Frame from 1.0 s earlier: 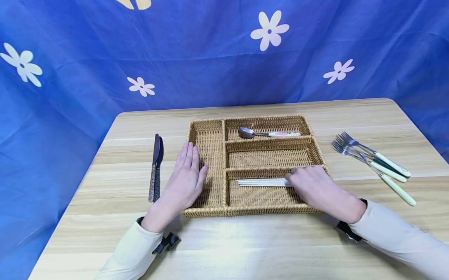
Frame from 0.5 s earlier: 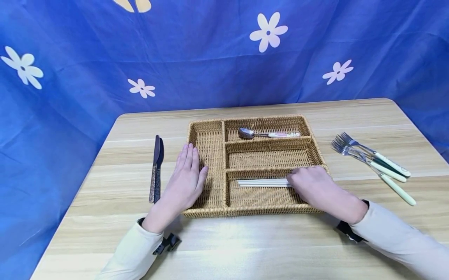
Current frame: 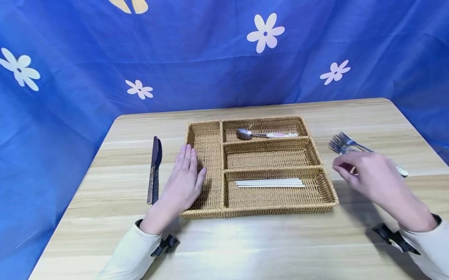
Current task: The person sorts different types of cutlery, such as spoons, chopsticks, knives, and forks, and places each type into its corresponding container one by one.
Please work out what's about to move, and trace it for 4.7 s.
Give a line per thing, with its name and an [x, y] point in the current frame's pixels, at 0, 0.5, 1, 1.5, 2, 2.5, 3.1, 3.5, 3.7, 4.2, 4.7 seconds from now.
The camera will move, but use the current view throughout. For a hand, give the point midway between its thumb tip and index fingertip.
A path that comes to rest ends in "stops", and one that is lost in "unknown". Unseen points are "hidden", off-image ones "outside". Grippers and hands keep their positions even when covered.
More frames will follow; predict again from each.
fork with light green handle: [375, 172] [375, 172] [375, 172] [377, 174] [376, 174] [376, 172] [355, 155] [321, 148] [306, 145] [279, 152] [273, 155]
right hand: [323, 168] [359, 172] [380, 180] [384, 177] [384, 188] [382, 189] [359, 169] [324, 157] [310, 154] [285, 155] [280, 158]

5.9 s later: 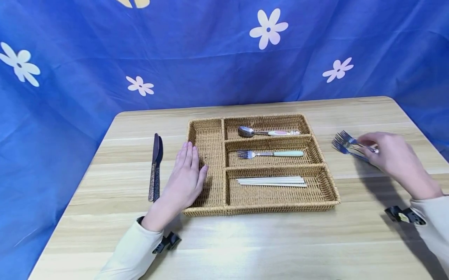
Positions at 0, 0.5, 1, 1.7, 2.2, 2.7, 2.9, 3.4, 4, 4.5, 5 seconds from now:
fork with light green handle: [361, 157] [369, 162] [364, 164] [328, 144] [280, 157] [274, 159] stops
right hand: [350, 145] [376, 171] [368, 173] [331, 150] [289, 157] [283, 159] [278, 160] [277, 160] [276, 158] stops

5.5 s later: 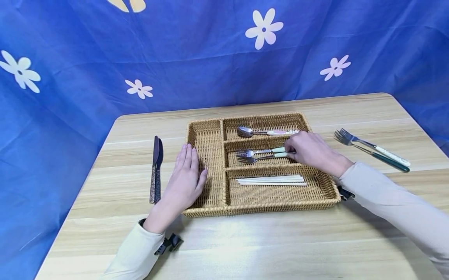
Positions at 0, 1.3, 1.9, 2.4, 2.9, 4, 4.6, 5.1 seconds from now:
fork with dark green handle: [371, 153] [371, 153] [371, 154] [365, 155] [361, 154] [343, 138] [304, 143] [283, 152]
right hand: [276, 156] [357, 148] [374, 161] [371, 163] [365, 162] [347, 143] [306, 146] [291, 152]

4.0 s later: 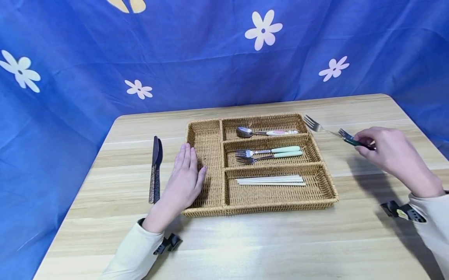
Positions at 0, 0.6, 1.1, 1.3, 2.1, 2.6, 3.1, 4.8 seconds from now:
fork with dark green handle: [342, 138] [303, 143] [282, 152] [277, 156] [273, 161] [271, 163] stops
right hand: [346, 143] [305, 146] [291, 152] [284, 155] [275, 161] stops

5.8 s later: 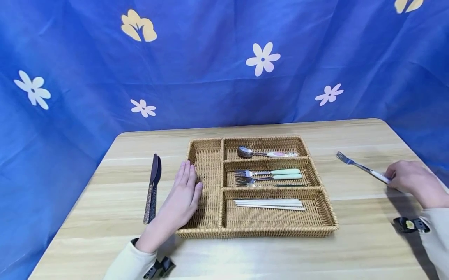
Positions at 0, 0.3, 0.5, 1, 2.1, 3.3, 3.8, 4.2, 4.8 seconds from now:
fork with white handle: hidden [371, 172] [368, 165] [333, 152] [292, 161] [272, 173] stops

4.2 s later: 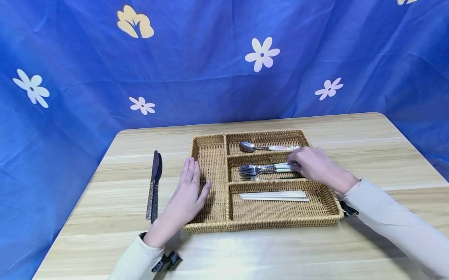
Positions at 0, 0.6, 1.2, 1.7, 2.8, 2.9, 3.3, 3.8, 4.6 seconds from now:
left hand: [191, 172] [189, 170] [190, 170] [169, 167] [140, 197] [140, 197] [141, 198] [137, 199] [144, 191]
right hand: [280, 168] [303, 157] [307, 164] [305, 164] [303, 166] stops

